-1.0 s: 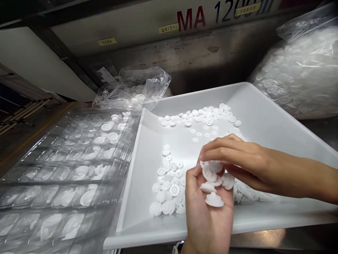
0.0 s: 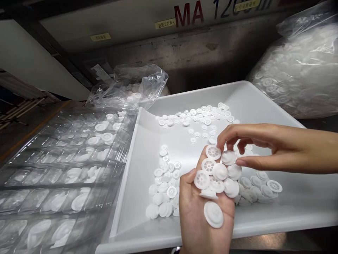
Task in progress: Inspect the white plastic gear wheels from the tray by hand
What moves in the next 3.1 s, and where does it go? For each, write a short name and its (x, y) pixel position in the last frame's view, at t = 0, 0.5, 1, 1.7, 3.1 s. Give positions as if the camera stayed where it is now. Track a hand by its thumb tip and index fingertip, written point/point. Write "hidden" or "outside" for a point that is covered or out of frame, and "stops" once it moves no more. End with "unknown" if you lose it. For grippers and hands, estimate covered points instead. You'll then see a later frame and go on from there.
handful of white plastic gear wheels: (217, 178) (217, 179) (215, 178) (213, 178) (209, 176)
white plastic gear wheel: (209, 194) (210, 195) (208, 195) (205, 194) (200, 193)
left hand: (195, 163)/(205, 151) (196, 165)/(207, 149) (195, 167)/(202, 150) (193, 170)/(193, 152) (189, 171)/(182, 158)
right hand: (239, 165)/(220, 149) (238, 158)/(226, 153) (232, 153)/(228, 146) (240, 175)/(229, 168) (227, 163)/(226, 161)

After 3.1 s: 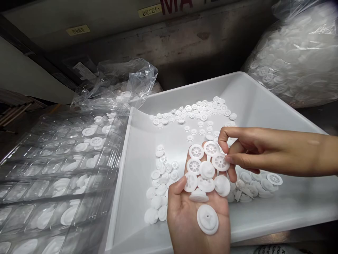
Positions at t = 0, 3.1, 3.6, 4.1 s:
handful of white plastic gear wheels: (208, 176) (218, 183) (216, 185) (219, 185)
white plastic gear wheel: (199, 196) (214, 201) (216, 207) (219, 204)
left hand: (185, 174)/(178, 159) (197, 171)/(212, 162) (195, 166)/(217, 172) (196, 168)/(212, 149)

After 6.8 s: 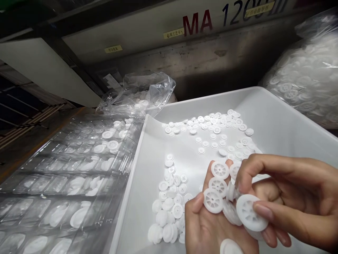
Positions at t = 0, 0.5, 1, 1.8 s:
handful of white plastic gear wheels: (222, 192) (221, 194) (220, 195) (226, 200)
white plastic gear wheel: (252, 212) (110, 55) hidden hidden
right hand: (249, 221)/(231, 201) (128, 71)/(117, 70) (248, 243)/(228, 218) outside/(244, 246)

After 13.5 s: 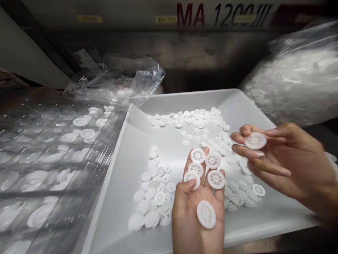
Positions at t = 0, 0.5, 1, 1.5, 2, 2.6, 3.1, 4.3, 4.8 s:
handful of white plastic gear wheels: (205, 178) (203, 175) (204, 179) (208, 176) (209, 177) (215, 175) (212, 177) (216, 179) (218, 181)
left hand: (196, 174)/(193, 155) (194, 170)/(193, 156) (189, 172)/(194, 153) (185, 173)/(200, 151) (187, 173)/(202, 151) (188, 175)/(209, 156) (187, 173)/(209, 152) (197, 175)/(208, 155) (196, 179)/(209, 158)

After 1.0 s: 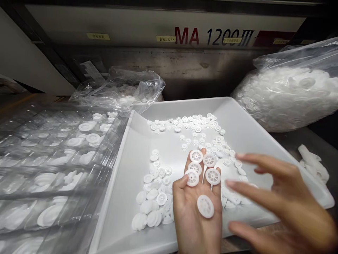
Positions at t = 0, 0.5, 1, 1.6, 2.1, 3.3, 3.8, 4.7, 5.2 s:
handful of white plastic gear wheels: (202, 176) (206, 173) (207, 174) (212, 172) (209, 173) (213, 176) (215, 178) (212, 174) (212, 172)
left hand: (189, 169)/(193, 154) (186, 170)/(198, 151) (187, 171)/(201, 152) (189, 173)/(207, 157) (188, 170)/(206, 152) (196, 173)/(206, 156) (195, 176)/(206, 159) (195, 170)/(208, 152) (193, 172)/(204, 152)
right hand: (241, 204)/(237, 178) (238, 210)/(222, 203) (238, 208)/(221, 203) (219, 199)/(205, 186) (226, 203)/(207, 192) unknown

